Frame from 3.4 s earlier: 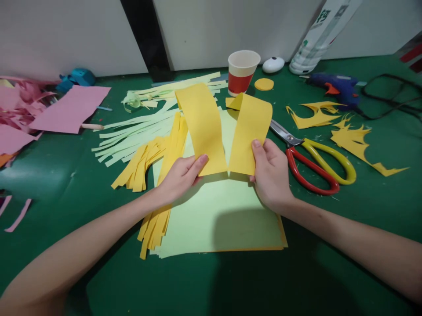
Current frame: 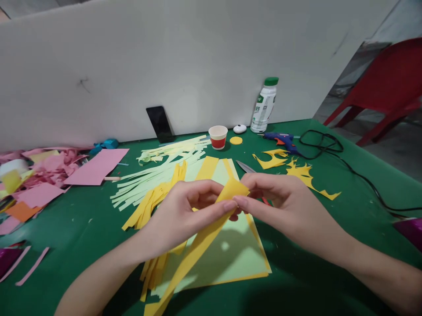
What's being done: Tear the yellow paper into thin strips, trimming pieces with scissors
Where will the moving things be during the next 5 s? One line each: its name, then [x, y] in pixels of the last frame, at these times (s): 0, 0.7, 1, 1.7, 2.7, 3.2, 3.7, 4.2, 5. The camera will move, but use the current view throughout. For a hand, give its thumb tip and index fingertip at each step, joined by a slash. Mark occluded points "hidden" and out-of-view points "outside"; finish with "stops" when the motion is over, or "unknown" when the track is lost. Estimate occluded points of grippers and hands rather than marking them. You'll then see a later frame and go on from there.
wide yellow paper strip: [193, 255] [193, 268] [202, 273] [202, 275] [203, 271] [227, 279] [227, 277] [228, 274] [217, 263]
left hand: [237, 205]/[236, 214] [242, 215]/[226, 229] [240, 213]/[235, 228] [238, 215]/[221, 233] [243, 212]/[233, 225] [239, 221]/[211, 238] [239, 223]/[211, 237] [237, 217]/[213, 239] [232, 202]/[225, 224]
right hand: [228, 197]/[238, 218] [238, 206]/[245, 236] [233, 213]/[246, 245] [233, 214]/[243, 246] [234, 210]/[249, 236] [233, 220]/[251, 238] [234, 216]/[250, 233] [234, 213]/[247, 231] [231, 196]/[244, 217]

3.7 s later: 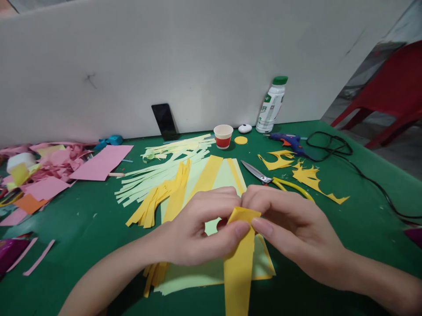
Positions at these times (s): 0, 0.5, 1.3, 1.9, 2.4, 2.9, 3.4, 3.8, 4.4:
wide yellow paper strip: [238, 281] [239, 277] [226, 265] [206, 242] [198, 255] [193, 253] [196, 249] [193, 251] [196, 268]
left hand: [250, 225]/[220, 238] [249, 219]/[223, 240] [241, 203]/[234, 225] [240, 187]/[242, 207] [246, 219]/[223, 236] [236, 228]/[219, 252] [224, 227]/[214, 255] [219, 232]/[206, 255] [226, 245]/[202, 250]
right hand: [245, 218]/[261, 236] [244, 215]/[258, 233] [240, 196]/[254, 219] [253, 171]/[263, 190] [235, 209]/[255, 221] [260, 186]/[283, 197] [249, 203]/[276, 214] [249, 203]/[261, 211] [241, 240]/[267, 234]

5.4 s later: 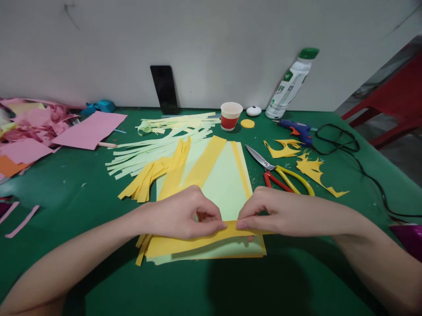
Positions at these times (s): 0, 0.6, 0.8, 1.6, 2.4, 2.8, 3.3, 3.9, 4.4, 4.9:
wide yellow paper strip: [226, 231] [253, 202] [256, 202] [251, 196] [234, 193] [244, 184] [238, 199] [393, 245] [242, 186] [266, 197]
left hand: [226, 227]/[204, 239] [210, 202]/[200, 216] [211, 203]/[204, 217] [193, 166]/[193, 177] [221, 187]/[223, 193] [208, 169]/[209, 174] [226, 190]/[225, 193] [237, 209]/[239, 207] [219, 178]/[219, 180] [225, 185]/[223, 179]
right hand: [237, 229]/[267, 241] [267, 204]/[283, 220] [265, 207]/[283, 217] [258, 199]/[264, 218] [243, 195]/[256, 217] [255, 185]/[265, 206] [246, 202]/[258, 222] [247, 213]/[253, 226] [253, 190]/[261, 209] [242, 195]/[248, 209]

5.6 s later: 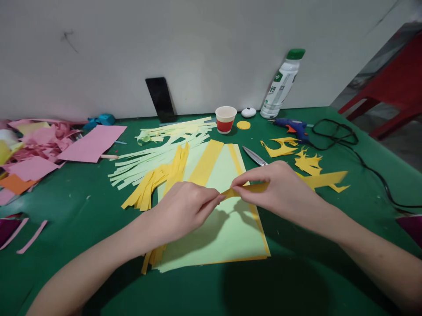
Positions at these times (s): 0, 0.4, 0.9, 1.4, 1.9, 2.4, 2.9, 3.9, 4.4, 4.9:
wide yellow paper strip: [254, 188] [233, 186] [244, 194] [243, 195] [224, 185] [238, 200] [215, 185] [220, 205] [227, 205] [211, 182]
left hand: [223, 197]/[207, 216] [208, 191]/[197, 208] [216, 200]/[210, 211] [216, 202]/[209, 214] [197, 195]/[197, 198] [220, 200]/[214, 210] [198, 190]/[201, 199] [214, 204]/[205, 221] [220, 205]/[203, 223] [206, 186]/[196, 199]
right hand: [239, 187]/[232, 194] [249, 179]/[246, 188] [238, 192]/[231, 200] [238, 192]/[233, 201] [256, 177]/[251, 186] [228, 197]/[224, 203] [254, 173]/[251, 181] [222, 204]/[217, 209] [226, 203]/[224, 211] [257, 162]/[257, 168]

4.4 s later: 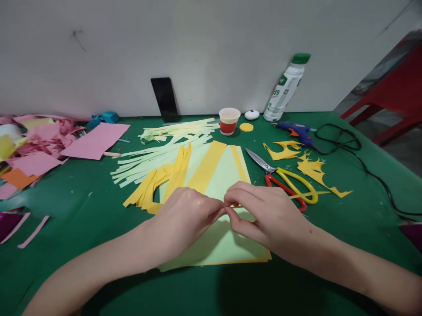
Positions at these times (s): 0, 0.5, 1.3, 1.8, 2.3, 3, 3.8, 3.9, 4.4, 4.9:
wide yellow paper strip: [231, 206] [215, 182] [235, 204] [217, 187] [205, 180] [233, 203] [203, 180] [205, 180] [233, 201] [212, 184]
left hand: [224, 206]/[205, 223] [211, 186]/[200, 199] [221, 205]/[210, 218] [209, 192]/[206, 200] [198, 181]/[198, 192] [222, 205]/[208, 218] [200, 182]/[194, 194] [200, 183]/[195, 194] [218, 203]/[208, 218] [205, 186]/[204, 198]
right hand: [230, 204]/[228, 212] [262, 164]/[261, 170] [227, 203]/[225, 209] [252, 176]/[249, 183] [271, 153]/[275, 156] [226, 203]/[223, 209] [265, 151]/[266, 155] [262, 152]/[260, 153] [226, 202]/[224, 208] [259, 165]/[257, 172]

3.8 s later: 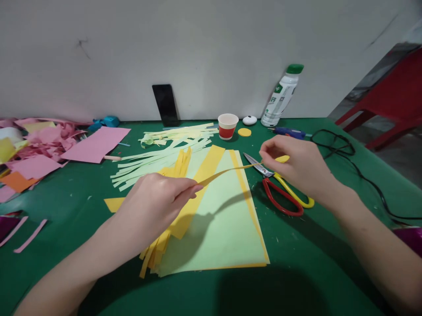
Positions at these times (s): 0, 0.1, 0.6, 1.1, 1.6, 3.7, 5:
wide yellow paper strip: [202, 183] [204, 183] [231, 205] [211, 188] [206, 183] [240, 163] [224, 180]
left hand: [199, 186]/[193, 198] [199, 187]/[195, 198] [217, 207]/[207, 221] [205, 190]/[203, 202] [200, 186]/[199, 196] [184, 161]/[183, 163] [214, 177]/[211, 187]
right hand: [262, 157]/[263, 160] [259, 157]/[257, 159] [224, 206]/[223, 211] [256, 170]/[254, 176] [269, 154]/[271, 157] unknown

